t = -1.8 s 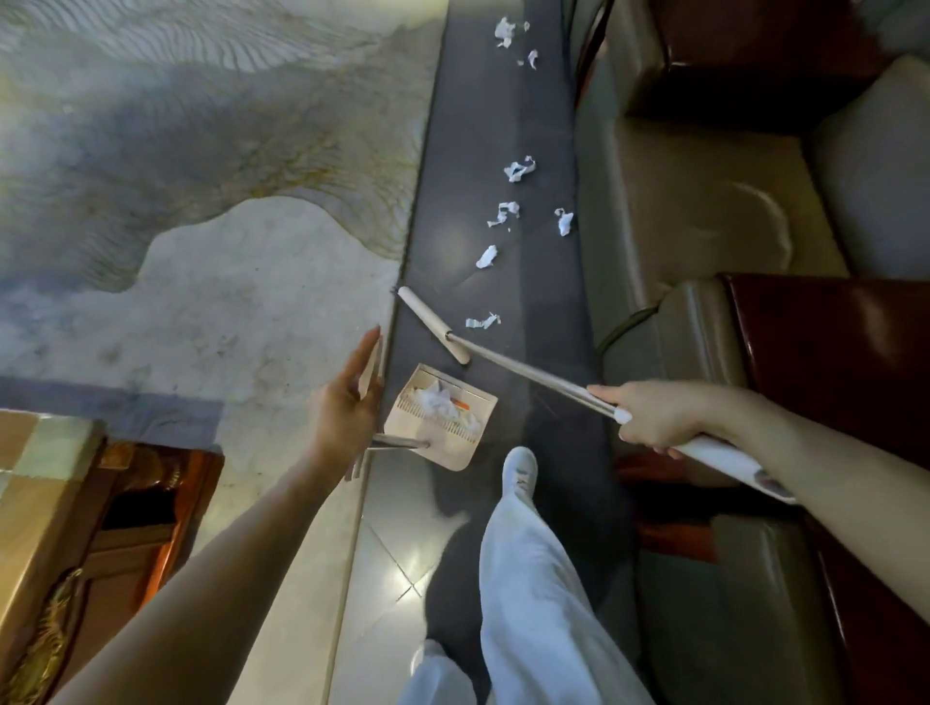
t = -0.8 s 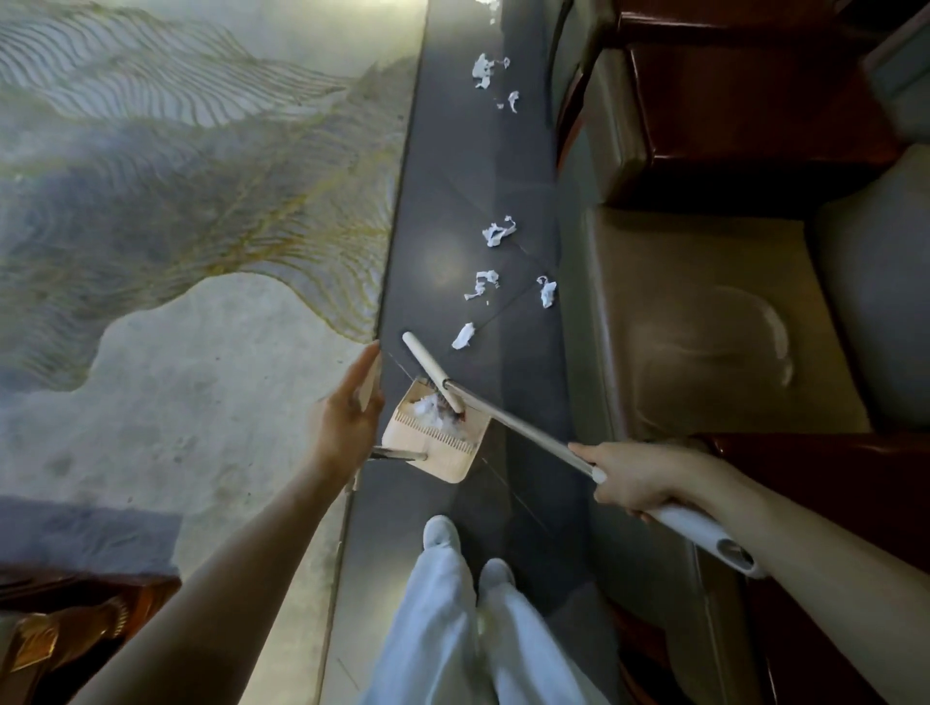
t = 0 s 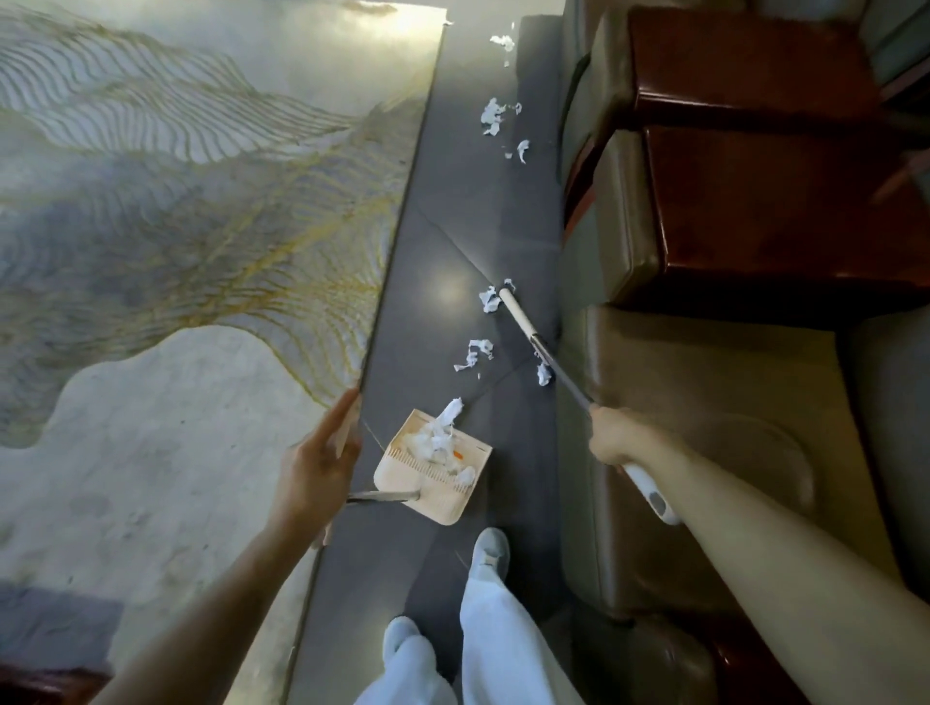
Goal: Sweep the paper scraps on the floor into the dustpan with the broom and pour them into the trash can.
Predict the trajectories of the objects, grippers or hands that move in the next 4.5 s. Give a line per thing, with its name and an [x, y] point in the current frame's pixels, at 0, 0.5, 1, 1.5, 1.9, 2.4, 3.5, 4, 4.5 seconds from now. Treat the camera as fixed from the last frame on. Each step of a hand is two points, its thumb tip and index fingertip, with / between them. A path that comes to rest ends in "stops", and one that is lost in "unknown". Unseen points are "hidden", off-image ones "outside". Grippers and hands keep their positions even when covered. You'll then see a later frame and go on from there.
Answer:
white-handled broom: [570, 387] [568, 354] [541, 308] [536, 354] [517, 215] [521, 54] outside outside outside
beige long-handled dustpan: [432, 468] [442, 428] [441, 382] [454, 340] [425, 212] [432, 60] outside outside outside
white paper scrap: [543, 374] [486, 378] [479, 330] hidden hidden hidden hidden hidden hidden
white paper scrap: [493, 116] [493, 116] [493, 116] [493, 116] [493, 116] [493, 116] outside outside hidden
left hand: [350, 436]/[346, 388] [366, 399]/[365, 350] [376, 378]/[369, 324] [399, 289]/[395, 247] [377, 179]/[373, 131] [395, 23]/outside outside outside outside
right hand: [608, 443]/[602, 422] [612, 393]/[588, 357] [581, 334]/[563, 323] [582, 384]/[552, 356] [558, 246]/[539, 218] [543, 77]/[537, 70] outside outside outside

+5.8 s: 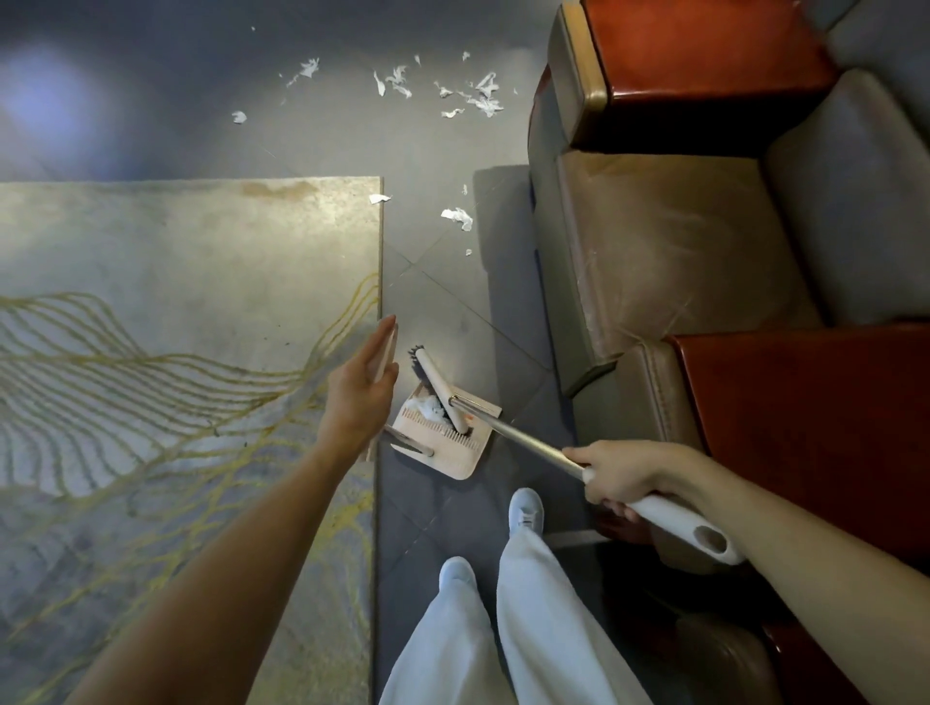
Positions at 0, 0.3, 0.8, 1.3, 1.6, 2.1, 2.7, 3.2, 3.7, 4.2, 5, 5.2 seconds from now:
white-handled broom: [541, 448] [552, 321] [550, 121] [523, 60] [514, 77] [560, 58] [480, 17] [437, 59] outside outside [456, 91] [482, 69]
beige long-handled dustpan: [443, 432] [448, 303] [468, 142] [460, 70] [465, 56] [472, 72] [416, 44] [380, 42] [388, 27] [397, 1] [398, 63] [400, 69]
left hand: [390, 363]/[387, 311] [397, 257]/[392, 203] [425, 109]/[422, 61] [427, 53]/outside [429, 53]/outside [424, 51]/[414, 13] [371, 20]/outside [324, 20]/outside [356, 8]/outside [365, 2]/outside [370, 52]/[358, 0] [366, 51]/[354, 7]
right hand: [593, 490]/[563, 463] [588, 351]/[567, 316] [577, 138]/[561, 127] [550, 71]/[538, 75] [552, 88]/[537, 91] [618, 46]/[575, 55] [517, 13]/[496, 29] [479, 42]/[454, 66] outside outside [502, 74]/[467, 90] [530, 57]/[493, 64]

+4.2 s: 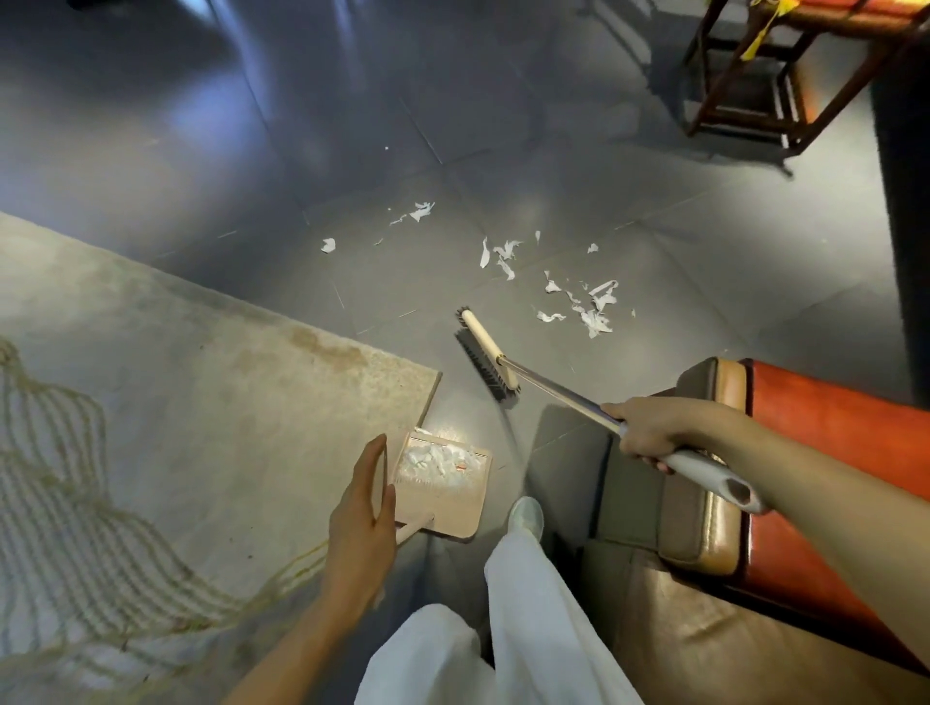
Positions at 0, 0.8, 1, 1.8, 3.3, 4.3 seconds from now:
white-handled broom: [578, 404] [489, 610] [532, 632] [553, 650] [660, 338] [729, 228]
beige long-handled dustpan: [442, 484] [381, 654] [383, 655] [412, 623] [572, 293] [618, 196]
left hand: [390, 478]/[381, 434] [359, 582]/[359, 534] [351, 581]/[351, 531] [374, 555]/[383, 506] [540, 255]/[552, 205] [566, 180]/[589, 136]
right hand: [628, 441]/[597, 412] [560, 663]/[510, 596] outside/[556, 618] outside/[566, 629] [698, 374]/[664, 347] [752, 245]/[737, 245]

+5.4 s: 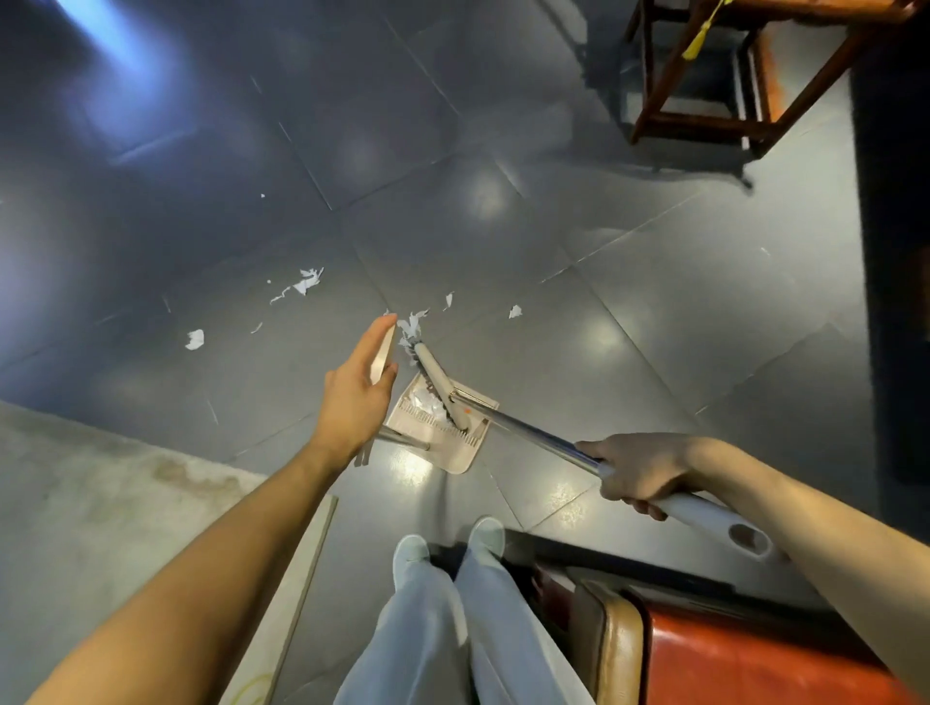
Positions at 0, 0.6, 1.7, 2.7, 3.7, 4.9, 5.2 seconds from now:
white-handled broom: [555, 446] [615, 297] [451, 194] [346, 142] [206, 115] [72, 159] [119, 83]
beige long-handled dustpan: [440, 423] [475, 314] [396, 295] [251, 206] [162, 180] outside outside
cluster of white paper scraps: [411, 329] [411, 329] [373, 332] hidden hidden hidden hidden
white paper scrap: [307, 281] [307, 281] [307, 281] [245, 165] hidden hidden hidden
white paper scrap: [195, 339] [195, 339] [195, 339] [195, 339] [61, 155] hidden hidden
left hand: [398, 357]/[401, 305] [433, 288]/[440, 237] [342, 322]/[313, 269] [194, 228]/[142, 176] [79, 217]/[12, 174] outside outside
right hand: [611, 483]/[574, 454] [669, 328]/[632, 301] [487, 193]/[461, 198] [384, 124]/[365, 146] [235, 88]/[234, 115] [101, 133]/[103, 159] [147, 64]/[145, 91]

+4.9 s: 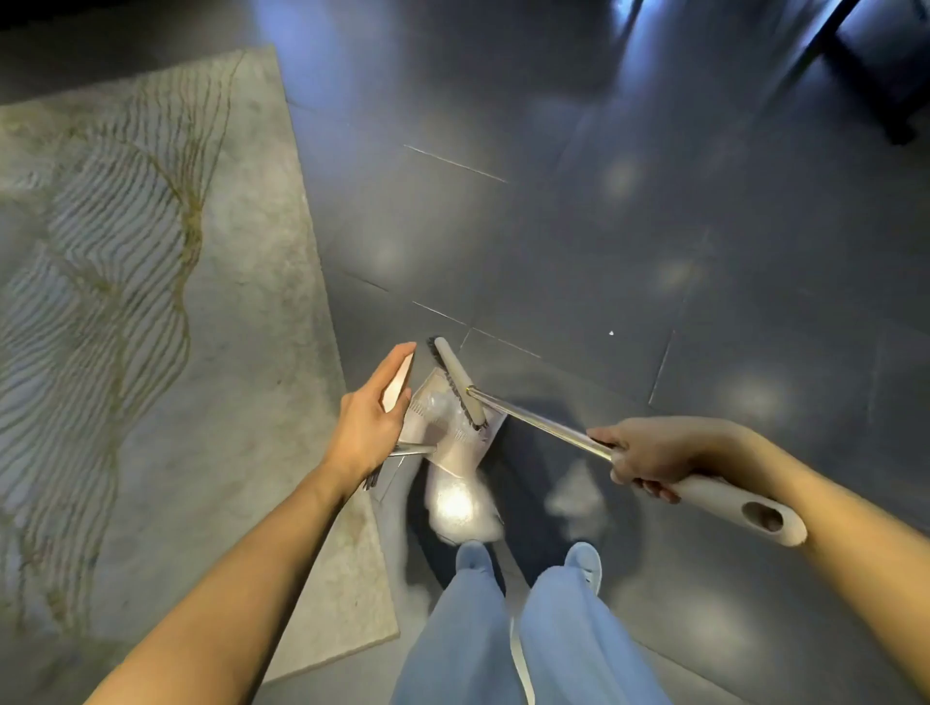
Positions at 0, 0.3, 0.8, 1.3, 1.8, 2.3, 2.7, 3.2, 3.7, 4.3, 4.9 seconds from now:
white-handled broom: [570, 436] [678, 405] [805, 317] [760, 383] [815, 598] outside outside outside [604, 568] [577, 80] outside
beige long-handled dustpan: [452, 423] [555, 386] [693, 317] [694, 326] [650, 548] outside outside outside [491, 568] [505, 24] outside
left hand: [406, 389]/[419, 337] [504, 349]/[529, 301] [654, 267]/[673, 220] [668, 265]/[683, 220] [597, 482]/[632, 446] outside outside outside [434, 511]/[434, 454] outside outside
right hand: [621, 469]/[590, 454] [730, 444]/[688, 424] [845, 350]/[818, 346] [840, 431]/[777, 390] outside/[832, 600] outside outside outside [656, 652]/[625, 561] [600, 110]/[590, 101] outside

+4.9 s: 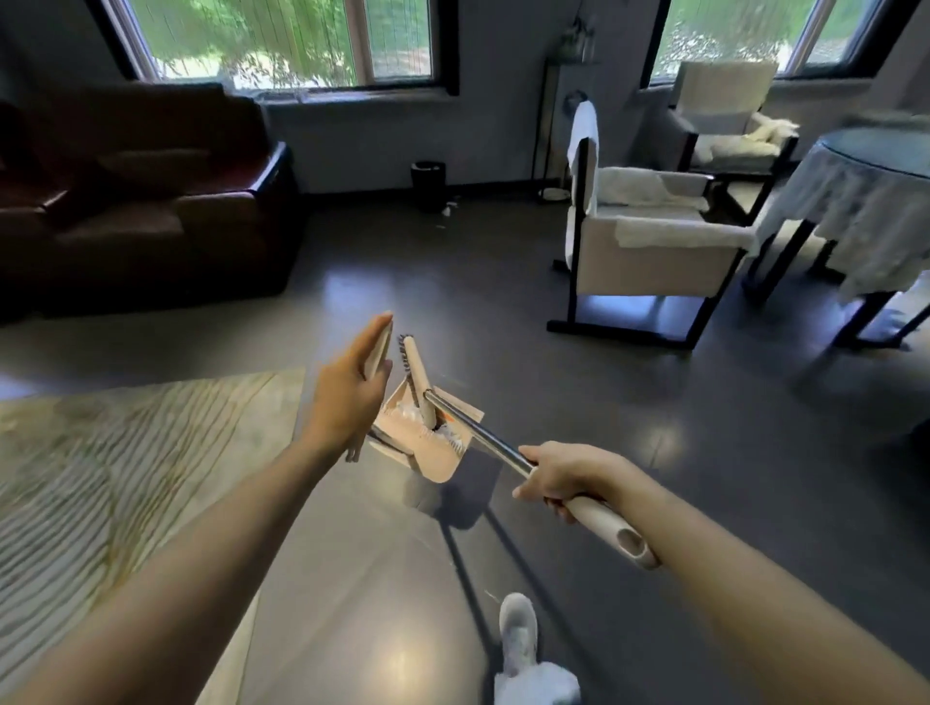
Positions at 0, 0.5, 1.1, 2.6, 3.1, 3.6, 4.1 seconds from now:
white-handled broom: [501, 449] [423, 233] [381, 145] [422, 88] [437, 83] [434, 87] [432, 99]
beige long-handled dustpan: [426, 432] [384, 218] [353, 128] [400, 62] [403, 77] stops
left hand: [388, 359]/[383, 309] [356, 184]/[351, 155] [335, 111]/[335, 84] [405, 72]/[410, 65] [411, 92]/[414, 91] [413, 104]/[418, 102] [405, 110]/[413, 107]
right hand: [515, 489]/[511, 465] [432, 248]/[430, 248] [383, 152]/[384, 154] [420, 91]/[423, 94] [436, 82]/[441, 86] [431, 86]/[439, 90] [430, 97]/[437, 102]

